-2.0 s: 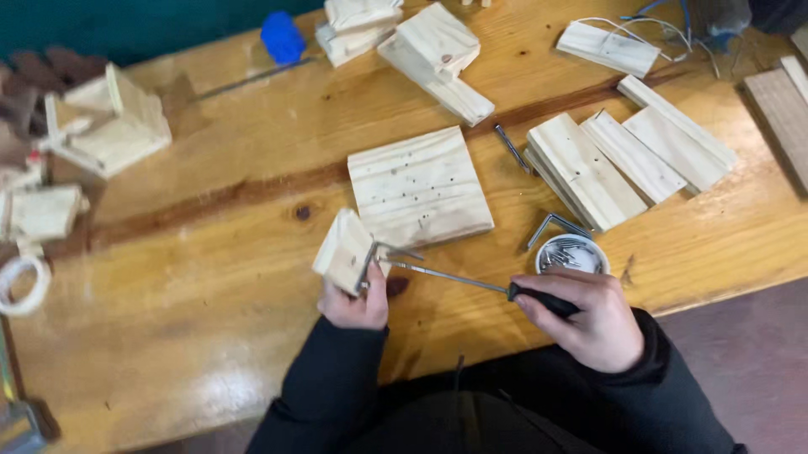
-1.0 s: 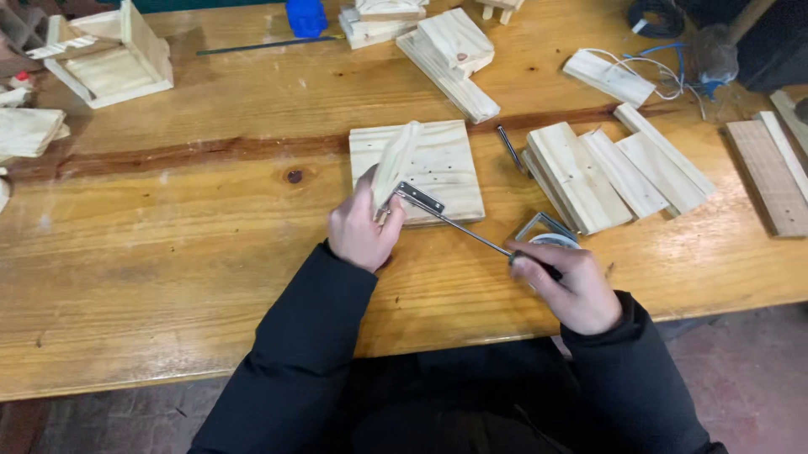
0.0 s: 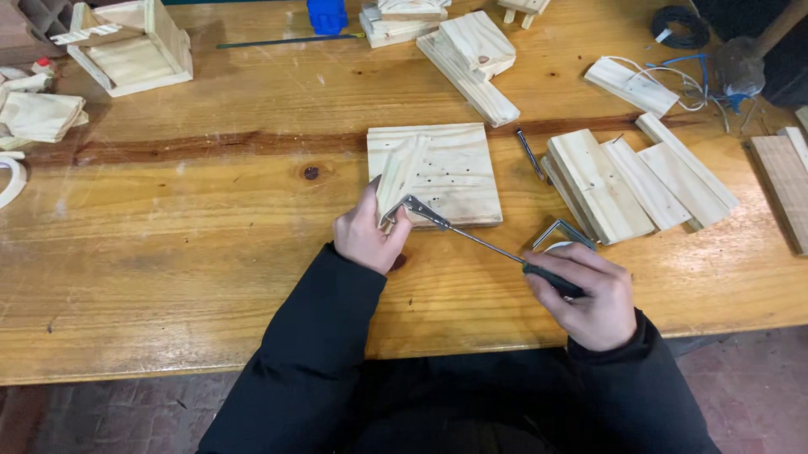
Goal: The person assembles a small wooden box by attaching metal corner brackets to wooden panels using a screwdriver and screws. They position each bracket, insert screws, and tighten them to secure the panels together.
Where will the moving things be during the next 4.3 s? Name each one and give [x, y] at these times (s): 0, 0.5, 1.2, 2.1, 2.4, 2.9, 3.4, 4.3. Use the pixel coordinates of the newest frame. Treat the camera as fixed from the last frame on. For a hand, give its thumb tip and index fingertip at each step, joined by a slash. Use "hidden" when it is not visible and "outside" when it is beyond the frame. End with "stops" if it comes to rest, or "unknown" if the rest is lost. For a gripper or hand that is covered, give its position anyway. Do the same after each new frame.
small pale wooden plank: [400, 178] [394, 177] [387, 168] [400, 186] [412, 188] [428, 198] [441, 207] [434, 197]
metal corner bracket: [412, 202] [409, 200] [405, 193] [420, 203] [431, 208] [438, 224] [453, 231] [448, 222]
small metal screw: hidden hidden [398, 200] [417, 210] [424, 216] [437, 231] [450, 237] [557, 281]
small metal screw: [390, 221] [386, 217] [381, 212] [392, 221] [402, 226] [412, 239] [424, 243] [419, 228]
left hand: [398, 210]/[387, 181] [397, 208]/[384, 182] [391, 203]/[377, 178] [403, 209]/[392, 197] [413, 218]/[405, 195] [428, 229]/[418, 206] [444, 237]/[432, 216] [429, 224]/[420, 217]
right hand: [526, 274]/[521, 256] [525, 277]/[524, 257] [525, 273]/[514, 261] [516, 269]/[523, 262] [519, 262]/[525, 254] [448, 237]/[450, 231] [463, 244]/[462, 245] [559, 282]/[560, 274]

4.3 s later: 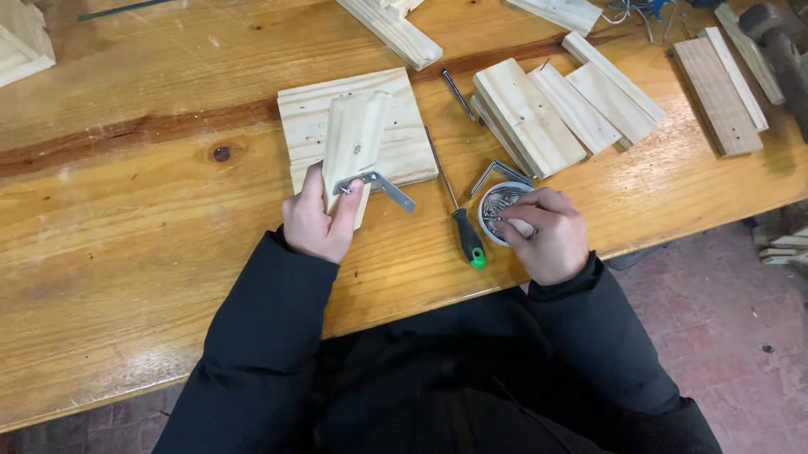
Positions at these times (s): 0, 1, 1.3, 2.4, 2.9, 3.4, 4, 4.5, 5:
small pale wooden plank: [355, 154] [353, 144] [348, 142] [343, 137] [350, 140] [341, 138] stops
metal corner bracket: [375, 179] [368, 174] [365, 171] [359, 168] [365, 172] [359, 169] stops
black and green screwdriver: [457, 208] [484, 190] [474, 213] [455, 228] stops
left hand: [354, 184]/[344, 178] [352, 179]/[338, 163] [347, 175]/[333, 159] [344, 173]/[331, 156] [348, 176]/[336, 157] [342, 173]/[331, 156] stops
right hand: [502, 220]/[502, 213] [494, 230]/[500, 204] [507, 245]/[499, 214] [494, 250]/[475, 225] [480, 242]/[476, 229] [483, 242]/[465, 231] [494, 229]/[481, 239] [479, 243]/[480, 227] [476, 247]/[476, 220]

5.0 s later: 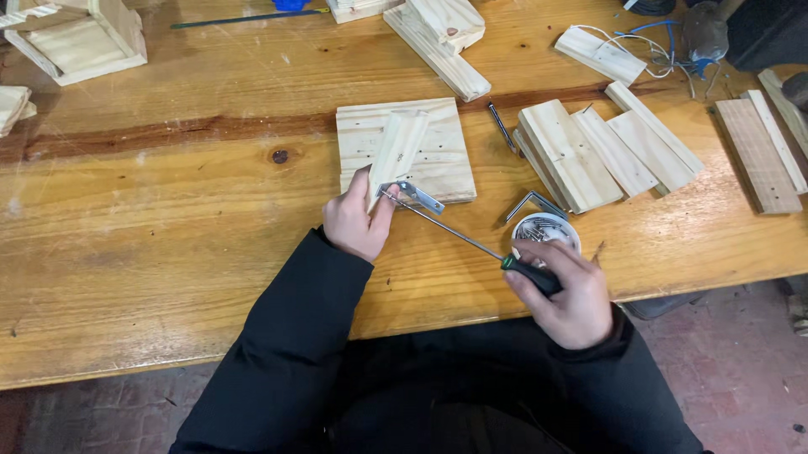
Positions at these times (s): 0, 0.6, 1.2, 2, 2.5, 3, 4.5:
black and green screwdriver: [490, 252] [489, 250] [489, 248] [486, 249] [486, 255] [518, 231] [488, 227]
small metal screw: [384, 193] [382, 190] [380, 189] [380, 190] [382, 191] [379, 190] [405, 217]
right hand: [509, 271]/[512, 246] [516, 265]/[514, 243] [510, 270]/[516, 248] [520, 262]/[513, 255] [506, 270]/[500, 253] [514, 250]/[524, 237] [418, 219]/[415, 220]

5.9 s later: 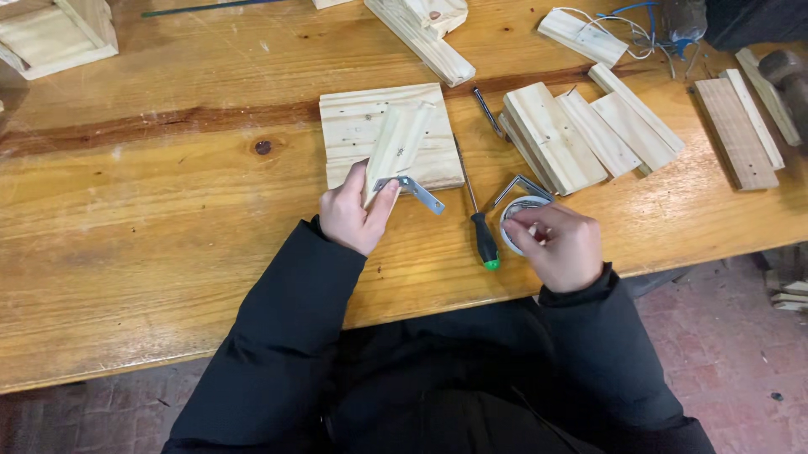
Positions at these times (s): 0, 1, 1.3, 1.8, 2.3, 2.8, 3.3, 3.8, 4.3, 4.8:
small pale wooden plank: [395, 151] [414, 203] [405, 242] [406, 243] [373, 250] [373, 250] [373, 250] [373, 250] [373, 250] [407, 246]
metal corner bracket: [405, 183] [497, 205] [509, 207] [542, 189] [530, 182] [525, 180] [523, 180] [520, 181] [527, 182] [527, 182]
left hand: [392, 184]/[382, 169] [413, 212]/[400, 179] [412, 250]/[410, 212] [412, 239]/[413, 216] [494, 212]/[486, 196] [497, 217]/[492, 211] [501, 212]/[495, 210] [499, 210]/[496, 209] [439, 249]/[429, 230] [388, 283]/[372, 221]
right hand: [510, 224]/[513, 219] [521, 221]/[513, 215] [535, 225]/[527, 221] [570, 213]/[565, 203] [562, 195]/[557, 187] [552, 200]/[550, 191] [564, 204]/[558, 198] [562, 211]/[554, 205] [552, 222]/[547, 217] [456, 260]/[441, 211]

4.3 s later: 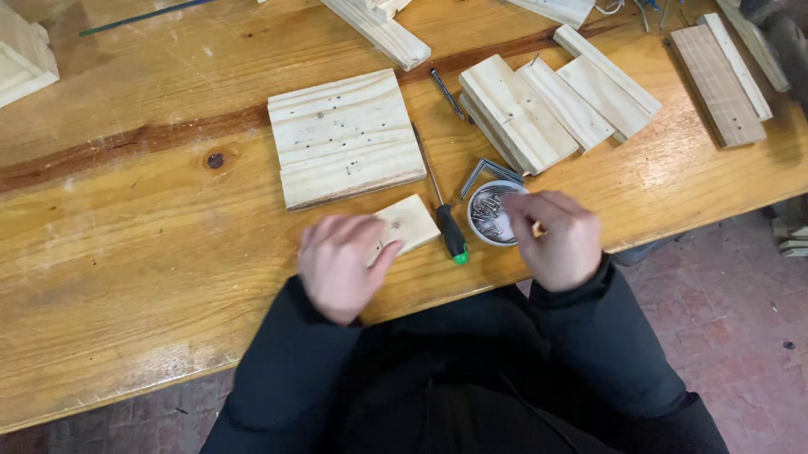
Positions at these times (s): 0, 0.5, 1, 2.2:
small pale wooden plank: [389, 232] [367, 247] [431, 193] [519, 115]
square wooden board with holes: [346, 139] [346, 139] [346, 139] [347, 175]
left hand: [397, 247]/[385, 229] [350, 287]/[325, 226] [384, 242]/[341, 183] [427, 282]/[382, 216]
right hand: [511, 206]/[504, 202] [418, 256]/[394, 208] [467, 226]/[497, 181] [452, 233]/[470, 200]

